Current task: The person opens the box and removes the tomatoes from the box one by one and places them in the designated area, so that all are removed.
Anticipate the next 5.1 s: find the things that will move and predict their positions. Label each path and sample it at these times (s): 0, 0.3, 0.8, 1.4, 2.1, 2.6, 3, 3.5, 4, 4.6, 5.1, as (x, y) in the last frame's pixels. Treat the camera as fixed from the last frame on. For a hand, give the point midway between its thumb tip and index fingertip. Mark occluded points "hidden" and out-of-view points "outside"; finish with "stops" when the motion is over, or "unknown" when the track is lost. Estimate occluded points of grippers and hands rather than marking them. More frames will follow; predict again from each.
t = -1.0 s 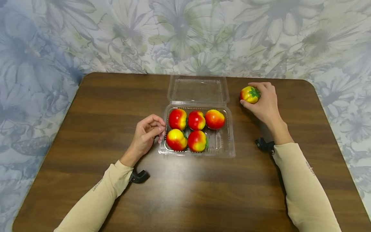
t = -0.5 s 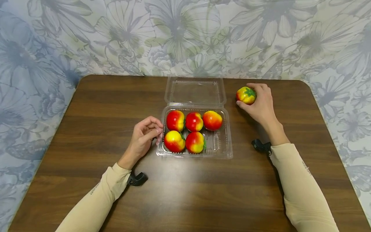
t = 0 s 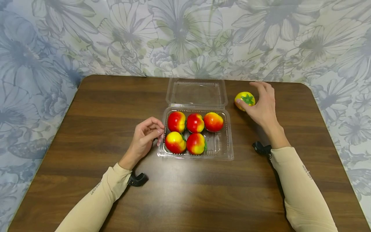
right hand: (245, 92) (243, 92) (238, 95) (232, 103) (218, 117) (214, 121) (214, 123) (212, 125) stops

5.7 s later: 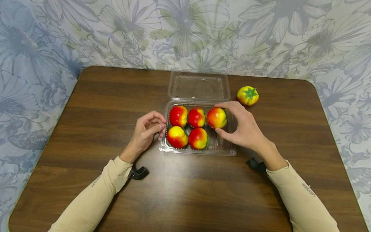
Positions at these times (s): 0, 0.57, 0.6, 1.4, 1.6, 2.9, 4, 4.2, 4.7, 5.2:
red and yellow tomato: (217, 118) (221, 113) (222, 111) (252, 95) (260, 92) (278, 93) (275, 95) stops
right hand: (216, 118) (221, 112) (222, 112) (253, 92) (261, 89) (278, 90) (279, 92) (278, 93) (277, 92) (276, 89)

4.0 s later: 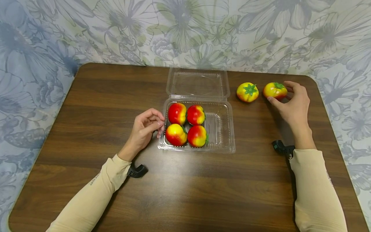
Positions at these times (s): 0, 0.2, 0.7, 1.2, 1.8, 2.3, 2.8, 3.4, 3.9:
right hand: (280, 89) (279, 89) (277, 88) (276, 85) (259, 87) (235, 99) (216, 116) (205, 133) (201, 136)

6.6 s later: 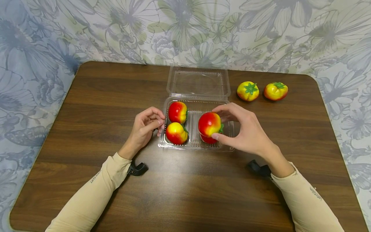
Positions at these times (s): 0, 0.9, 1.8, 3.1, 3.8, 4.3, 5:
red and yellow tomato: (210, 124) (220, 117) (236, 105) (307, 86) (313, 89) (306, 93) (304, 94)
right hand: (213, 125) (221, 116) (233, 105) (306, 79) (316, 84) (310, 88) (307, 90)

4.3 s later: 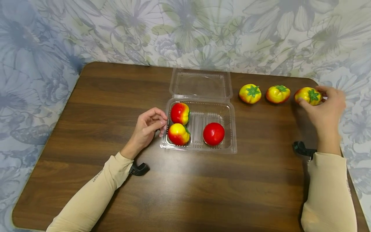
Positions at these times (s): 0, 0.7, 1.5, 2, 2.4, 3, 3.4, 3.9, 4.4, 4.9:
right hand: (312, 91) (310, 93) (313, 89) (309, 83) (297, 82) (274, 90) (265, 94) (248, 100) (239, 106) (229, 113)

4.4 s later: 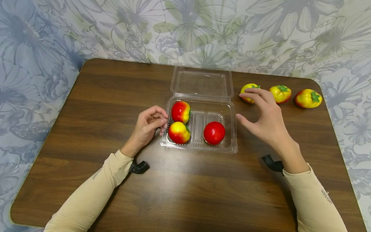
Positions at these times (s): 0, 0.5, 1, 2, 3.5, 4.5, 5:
red and yellow tomato: (214, 133) (214, 133) (214, 133) (214, 135) (215, 128) (227, 115) (241, 110)
right hand: (240, 106) (230, 113) (219, 125) (210, 137) (212, 128) (228, 114) (242, 110)

